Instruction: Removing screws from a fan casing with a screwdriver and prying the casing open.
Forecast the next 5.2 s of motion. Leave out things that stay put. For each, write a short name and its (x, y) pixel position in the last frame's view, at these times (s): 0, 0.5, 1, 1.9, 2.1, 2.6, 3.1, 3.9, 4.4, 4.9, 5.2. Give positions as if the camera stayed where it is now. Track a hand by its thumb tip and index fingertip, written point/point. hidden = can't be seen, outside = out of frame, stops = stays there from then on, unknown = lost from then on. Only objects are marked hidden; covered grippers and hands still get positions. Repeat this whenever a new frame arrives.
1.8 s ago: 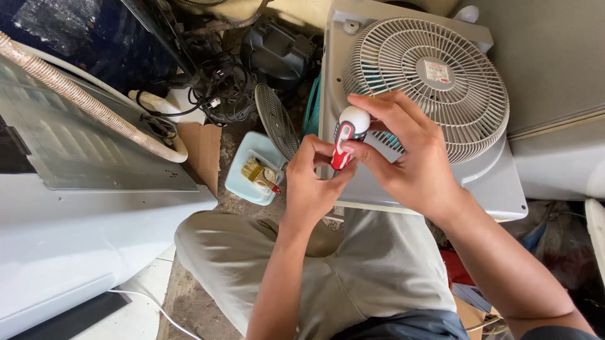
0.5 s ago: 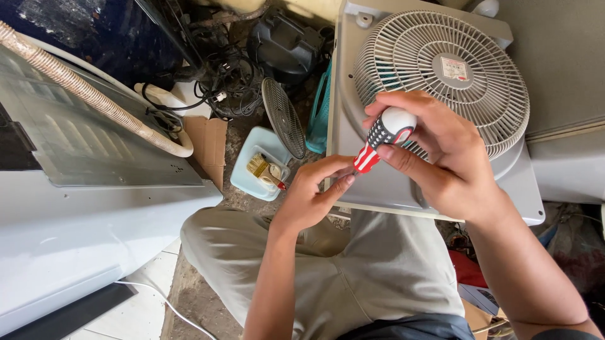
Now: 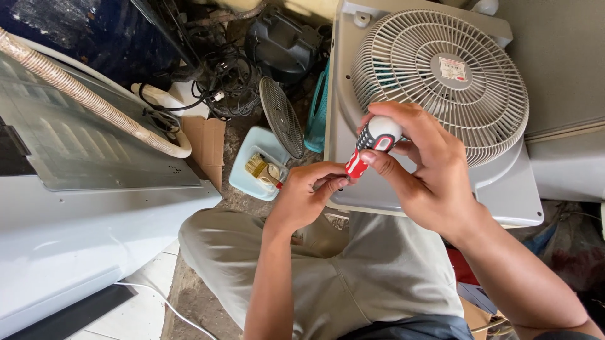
screwdriver with stars-and-stripes handle: (370, 149) (357, 154) (353, 164) (355, 156) (364, 156) (374, 148) (446, 115) (461, 71) (387, 33) (370, 36) (361, 36)
small metal screw: hidden hidden hidden hidden (340, 192) (334, 190) (271, 167) hidden hidden hidden hidden
left hand: (346, 184)/(351, 174) (341, 188)/(343, 178) (341, 187)/(343, 176) (351, 191)/(350, 171) (341, 189)/(349, 176) (336, 192)/(339, 174) (273, 163)/(269, 160) (269, 134)/(272, 129) (339, 101)/(341, 78) (341, 94)/(346, 80) (340, 96)/(344, 82)
right hand: (363, 159)/(373, 110) (368, 168)/(349, 121) (373, 178)/(367, 146) (361, 176)/(373, 128) (368, 177)/(386, 127) (391, 159)/(428, 113) (489, 115)/(518, 68) (512, 67)/(518, 39) (394, 31)/outside (372, 35)/outside (368, 45)/(364, 8)

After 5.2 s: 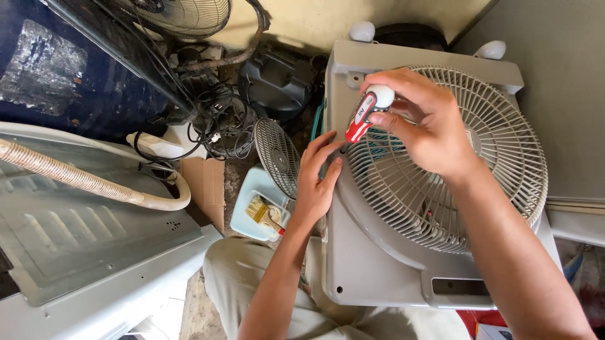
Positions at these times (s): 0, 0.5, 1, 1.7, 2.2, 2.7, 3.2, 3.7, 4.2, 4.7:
screwdriver with stars-and-stripes handle: (364, 115) (361, 114) (363, 110) (357, 109) (352, 115) (352, 115) (352, 114) (353, 115) (349, 121) (343, 122)
left hand: (343, 161)/(345, 144) (348, 156)/(343, 130) (356, 131)/(355, 110) (367, 119)/(347, 107) (362, 133)/(342, 119) (362, 137)/(349, 107) (328, 127)/(309, 106) (362, 132)/(347, 116) (356, 138)/(343, 123) (348, 144)/(336, 119)
right hand: (372, 122)/(366, 87) (366, 107)/(375, 80) (369, 106)/(375, 83) (363, 101)/(367, 70) (347, 91)/(359, 54) (372, 111)/(347, 91) (364, 102)/(375, 92) (345, 122)/(340, 96) (341, 107)/(356, 85) (362, 131)/(338, 112)

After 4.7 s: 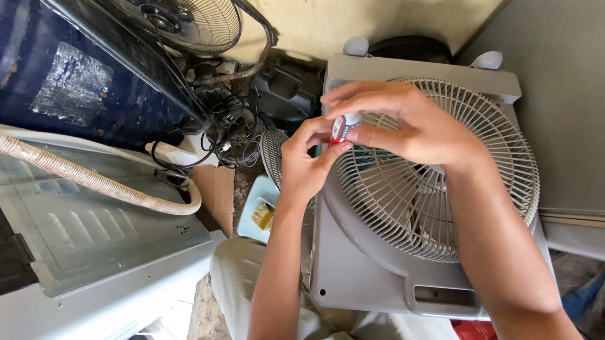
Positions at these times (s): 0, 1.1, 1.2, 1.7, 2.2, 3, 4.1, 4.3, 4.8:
screwdriver with stars-and-stripes handle: (341, 128) (346, 120) (345, 121) (344, 120) (346, 122) (343, 123) (350, 118) stops
left hand: (348, 149)/(336, 125) (357, 137)/(340, 124) (360, 146)/(351, 122) (346, 149)/(349, 116) (351, 146)/(352, 123) (359, 144)/(345, 127) (361, 143)/(345, 113) (363, 137)/(348, 111) (358, 148)/(348, 118)
right hand: (357, 138)/(334, 119) (351, 114)/(351, 90) (352, 116)/(355, 95) (356, 116)/(347, 91) (355, 121)/(349, 93) (346, 126)/(351, 85) (364, 127)/(347, 92) (350, 126)/(351, 90) (375, 123)/(352, 92)

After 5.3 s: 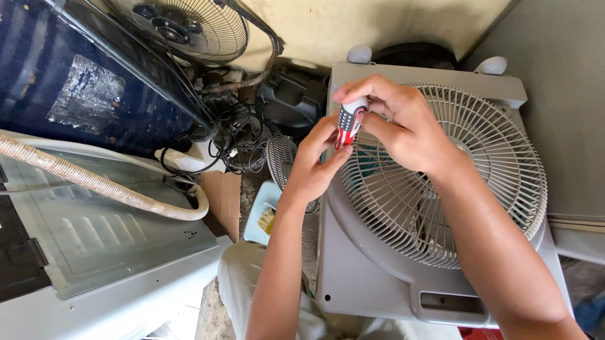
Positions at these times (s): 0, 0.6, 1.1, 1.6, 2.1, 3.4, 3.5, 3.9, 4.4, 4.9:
screwdriver with stars-and-stripes handle: (349, 124) (338, 125) (346, 122) (344, 133) (340, 132) (345, 133) (340, 132) (338, 132) (345, 130) (341, 128)
left hand: (350, 152)/(352, 119) (351, 144)/(332, 135) (356, 149)/(347, 128) (347, 161)/(347, 147) (345, 157)/(344, 129) (347, 158)/(349, 147) (350, 158)/(343, 143) (342, 157)/(341, 128) (345, 158)/(350, 131) (354, 150)/(340, 128)
right hand: (366, 122)/(349, 104) (347, 127)/(350, 98) (341, 129)/(340, 94) (350, 141)/(333, 106) (346, 134)/(341, 110) (347, 143)/(328, 110) (342, 139)/(323, 99) (346, 129)/(337, 106) (343, 133)/(339, 107) (338, 138)/(342, 100)

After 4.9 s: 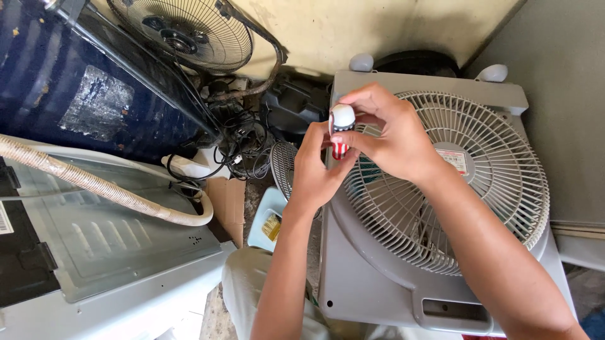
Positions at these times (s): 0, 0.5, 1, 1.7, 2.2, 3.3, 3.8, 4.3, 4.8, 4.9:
left hand: (355, 155)/(340, 133) (348, 157)/(340, 127) (349, 160)/(339, 133) (348, 159)/(344, 139) (339, 157)/(342, 132) (344, 161)/(339, 138) (348, 153)/(346, 133) (359, 149)/(341, 131) (355, 147)/(334, 128) (354, 145)/(332, 125)
right hand: (339, 143)/(342, 106) (345, 137)/(334, 102) (352, 144)/(334, 111) (344, 154)/(337, 119) (347, 133)/(341, 111) (348, 141)/(337, 115) (348, 134)/(338, 103) (342, 139)/(338, 98) (362, 116)/(344, 96) (368, 134)/(341, 112)

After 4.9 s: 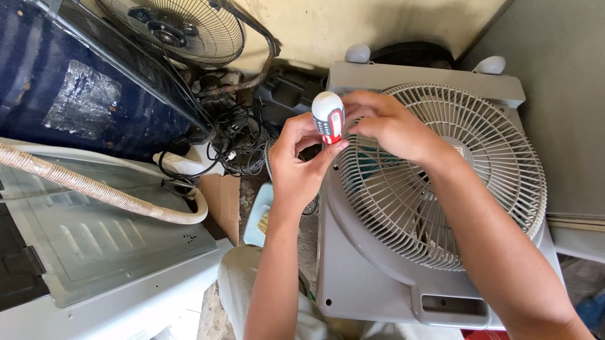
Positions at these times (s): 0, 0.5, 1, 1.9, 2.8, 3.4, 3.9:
screwdriver with stars-and-stripes handle: (330, 123) (325, 118) (337, 102) (364, 85) (416, 61) (393, 53) (363, 70)
small metal screw: hidden hidden (344, 175) (279, 225) hidden hidden hidden
left hand: (349, 140)/(326, 120) (349, 136)/(322, 118) (318, 156)/(344, 146) (281, 227)/(280, 224) (311, 128)/(307, 111) (345, 118)/(341, 94) (348, 106)/(340, 79)
right hand: (363, 128)/(336, 106) (327, 163)/(329, 156) (332, 148)/(328, 149) (335, 127)/(333, 120) (381, 87)/(393, 68) (373, 84)/(381, 69) (355, 94)/(357, 87)

